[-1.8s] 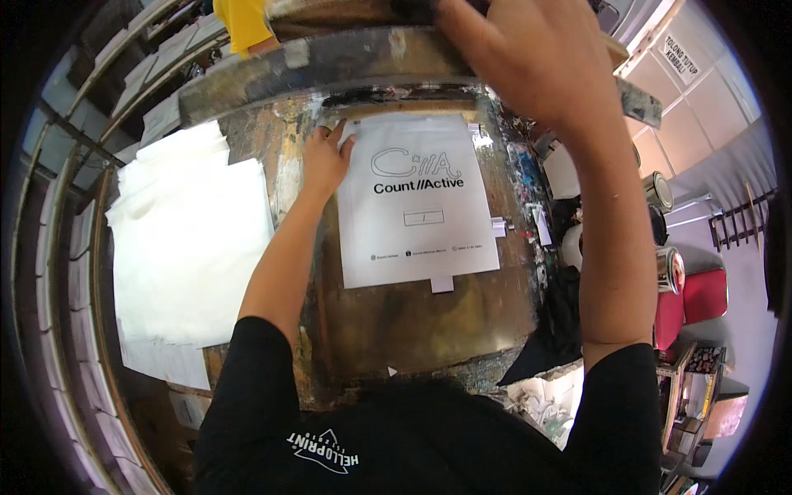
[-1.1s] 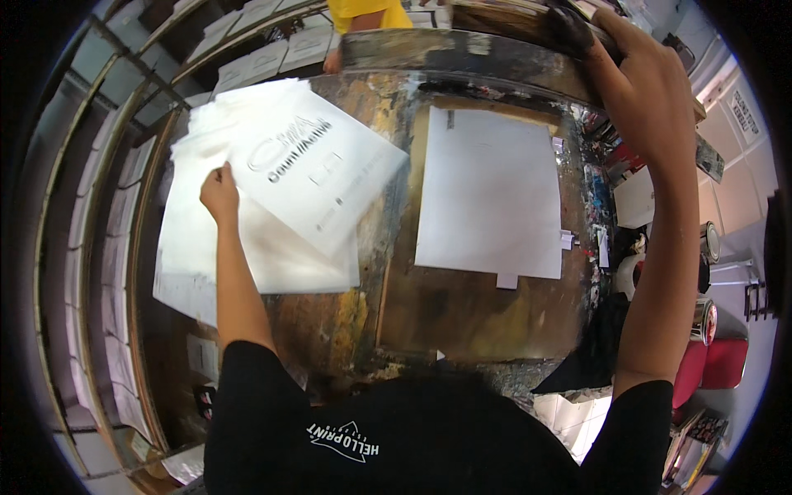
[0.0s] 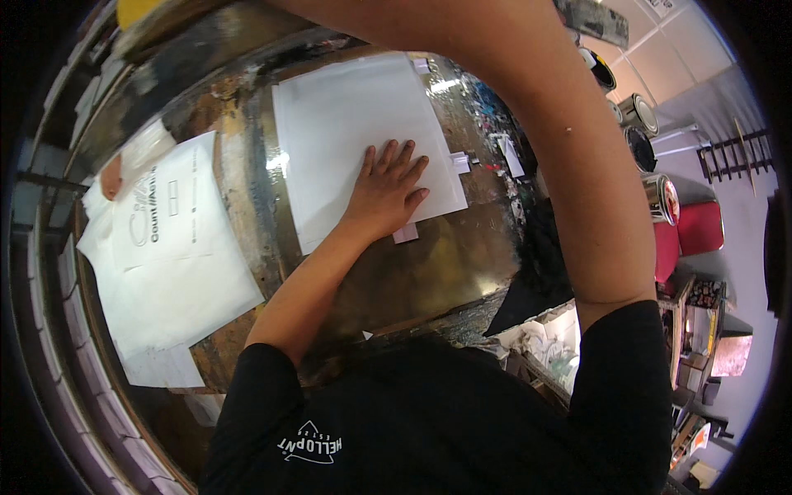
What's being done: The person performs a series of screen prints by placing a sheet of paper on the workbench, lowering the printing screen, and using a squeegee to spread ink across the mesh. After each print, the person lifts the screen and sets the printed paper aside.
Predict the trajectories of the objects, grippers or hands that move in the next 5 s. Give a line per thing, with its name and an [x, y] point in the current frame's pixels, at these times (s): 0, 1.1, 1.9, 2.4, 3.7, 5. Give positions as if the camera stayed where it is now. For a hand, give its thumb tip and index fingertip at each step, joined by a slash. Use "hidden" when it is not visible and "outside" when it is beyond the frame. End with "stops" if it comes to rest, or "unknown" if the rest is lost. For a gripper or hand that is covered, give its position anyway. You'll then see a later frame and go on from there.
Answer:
wooden squeegee: [235, 10] [388, 206] [346, 60] [397, 201] outside hidden
ink-stained printing screen frame: [285, 31] [362, 140] [366, 150] [363, 129] [270, 15] outside
white sheet: [361, 148] hidden hidden hidden [193, 210] hidden
white sheet: hidden [169, 250] [169, 250] [169, 250] [169, 250] [363, 148]
left hand: [423, 193]/[421, 159] [331, 282]/[276, 246] [332, 300]/[273, 255] [308, 267]/[249, 228] [133, 239]/[137, 242] [442, 194]/[433, 153]
right hand: outside [413, 214]/[390, 183] [356, 61]/[340, 46] [400, 214]/[398, 184] outside unknown

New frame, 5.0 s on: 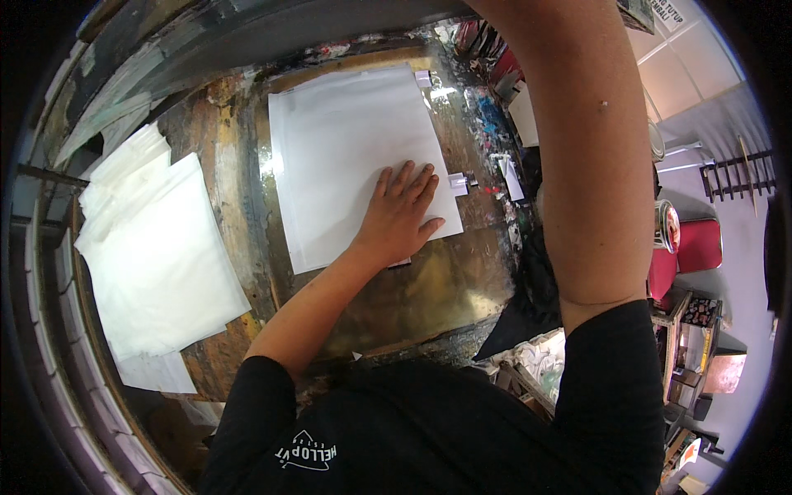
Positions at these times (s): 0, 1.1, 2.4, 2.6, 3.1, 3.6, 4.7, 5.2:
wooden squeegee: hidden [344, 61] [384, 247] [338, 156] outside outside [183, 56] [168, 62]
ink-stained printing screen frame: [322, 31] [363, 160] [350, 166] [308, 141] [212, 26] [239, 58] [235, 90] [270, 91]
white sheet: [359, 167] hidden hidden [330, 280] [360, 164] [196, 214] hidden hidden
white sheet: [167, 260] [167, 260] [167, 260] [167, 260] [167, 260] [167, 260] [361, 165] [361, 167]
left hand: [438, 222]/[432, 178] [327, 319]/[264, 274] [305, 296]/[255, 256] [224, 253]/[186, 216] [292, 104]/[283, 102] [128, 222]/[132, 230] [447, 273]/[432, 197] [430, 257]/[411, 178]

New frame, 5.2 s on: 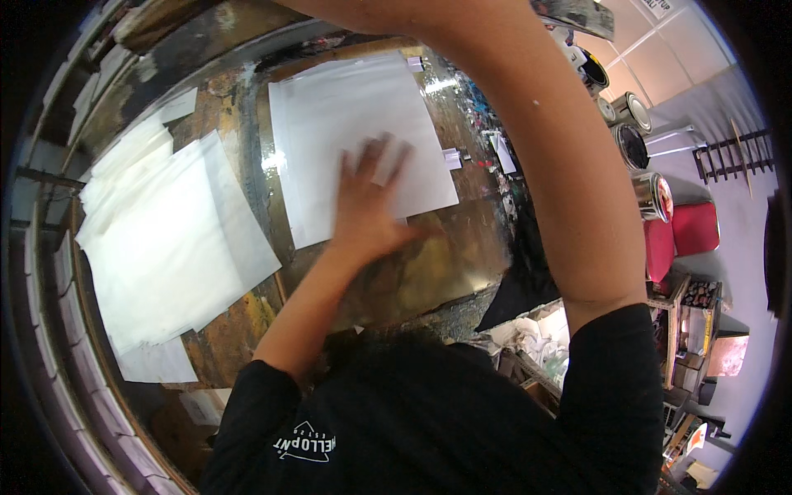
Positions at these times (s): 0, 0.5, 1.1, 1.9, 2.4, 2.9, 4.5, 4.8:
wooden squeegee: [210, 15] [385, 201] [349, 95] [359, 148] hidden hidden hidden [323, 3]
ink-stained printing screen frame: [291, 43] [351, 139] [358, 151] [324, 135] [294, 91] [262, 44] [310, 20] [309, 58]
white sheet: [359, 146] hidden hidden [334, 242] [363, 149] [297, 157] hidden hidden
white sheet: [161, 247] [161, 247] [161, 247] [161, 247] [161, 247] [161, 247] [356, 145] [345, 168]
left hand: [428, 227]/[406, 150] [324, 277]/[268, 241] [328, 297]/[272, 254] [259, 234]/[194, 205] [289, 91]/[278, 80] [201, 137]/[199, 142] [448, 244]/[420, 177] [265, 184]/[202, 152]
right hand: outside [402, 210]/[383, 183] [361, 93]/[342, 80] [375, 165]/[372, 123] unknown

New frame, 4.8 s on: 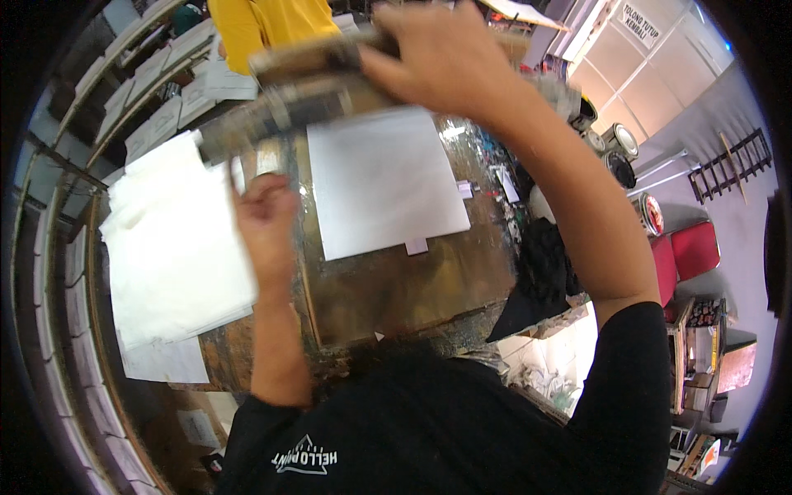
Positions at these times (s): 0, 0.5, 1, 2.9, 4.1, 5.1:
wooden squeegee: [377, 52] [376, 100] [373, 109] hidden hidden hidden
ink-stained printing screen frame: [365, 93] [383, 175] [379, 181] [329, 79] [340, 84] [358, 81]
white sheet: [386, 179] hidden hidden [343, 161] [153, 172] hidden
white sheet: [179, 254] [179, 254] [179, 254] [179, 254] [186, 255] [382, 178]
left hand: [315, 191]/[257, 159] [349, 302]/[294, 261] [348, 307]/[300, 266] [271, 142]/[265, 144] [223, 248]/[233, 252] [472, 264]/[445, 201]
right hand: [377, 68]/[395, 53] [385, 109]/[372, 88] [382, 116]/[369, 99] outside/[391, 21] [342, 25]/[394, 34] unknown

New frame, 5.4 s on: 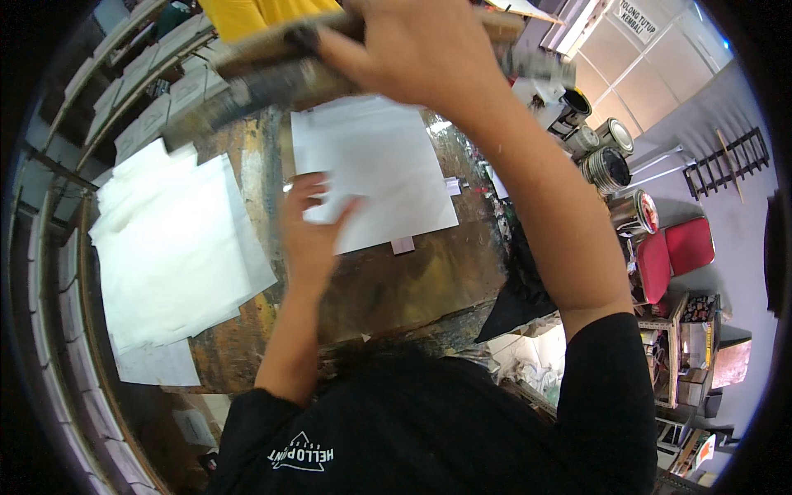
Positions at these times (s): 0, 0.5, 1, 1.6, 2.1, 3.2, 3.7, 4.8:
wooden squeegee: [353, 35] [394, 235] [366, 130] [388, 200] [346, 54] [360, 10] [364, 6] [368, 105]
ink-stained printing screen frame: [340, 77] [371, 168] [368, 179] [365, 167] [320, 100] [310, 65] [311, 60] [364, 139]
white sheet: [375, 171] [375, 171] [375, 171] [375, 171] [375, 171] [194, 233] [165, 247] [165, 247]
white sheet: [176, 254] [176, 254] [176, 254] [176, 254] [176, 254] [176, 254] [253, 217] [373, 218]
left hand: [372, 207]/[322, 166] [333, 296]/[284, 260] [335, 311]/[284, 266] [330, 295]/[277, 255] [249, 157]/[226, 144] [137, 276]/[136, 283] [348, 293]/[314, 237] [271, 213]/[233, 183]
right hand: [323, 42]/[363, 31] [407, 241]/[392, 222] [376, 136]/[361, 115] [403, 208]/[381, 178] [332, 43]/[358, 23] [349, 5]/[386, 2] [354, 8]/outside [353, 121]/[365, 77]

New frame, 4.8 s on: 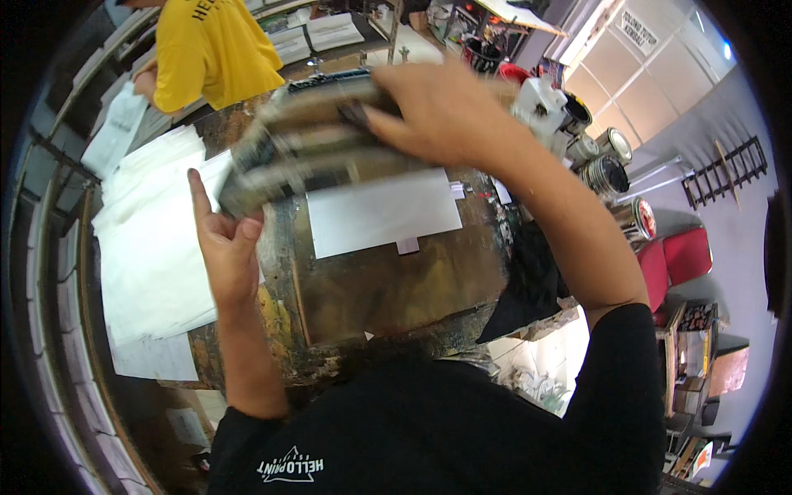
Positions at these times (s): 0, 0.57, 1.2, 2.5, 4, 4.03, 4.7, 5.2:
wooden squeegee: [384, 105] [366, 91] [378, 150] hidden [377, 77] [355, 73] [385, 166] [398, 206]
ink-stained printing screen frame: [377, 139] [372, 175] [371, 184] [339, 50] [332, 89] [336, 86] [347, 79] [376, 170]
white sheet: [384, 214] hidden hidden [372, 164] [160, 190] [160, 190] hidden hidden
white sheet: [167, 254] [167, 254] [167, 254] [167, 254] [374, 178] [377, 177] [379, 173] hidden
left hand: [283, 206]/[245, 176] [340, 304]/[287, 259] [338, 299]/[291, 257] [313, 126]/[304, 115] [422, 266]/[402, 205] [430, 265]/[410, 204] [445, 252]/[425, 193] [336, 286]/[285, 248]
right hand: [369, 120]/[381, 79] [373, 92]/[365, 83] [386, 151]/[377, 141] outside/[396, 20] [339, 30]/[383, 40] [337, 32]/[385, 41] [327, 24]/[398, 52] [409, 213]/[399, 188]

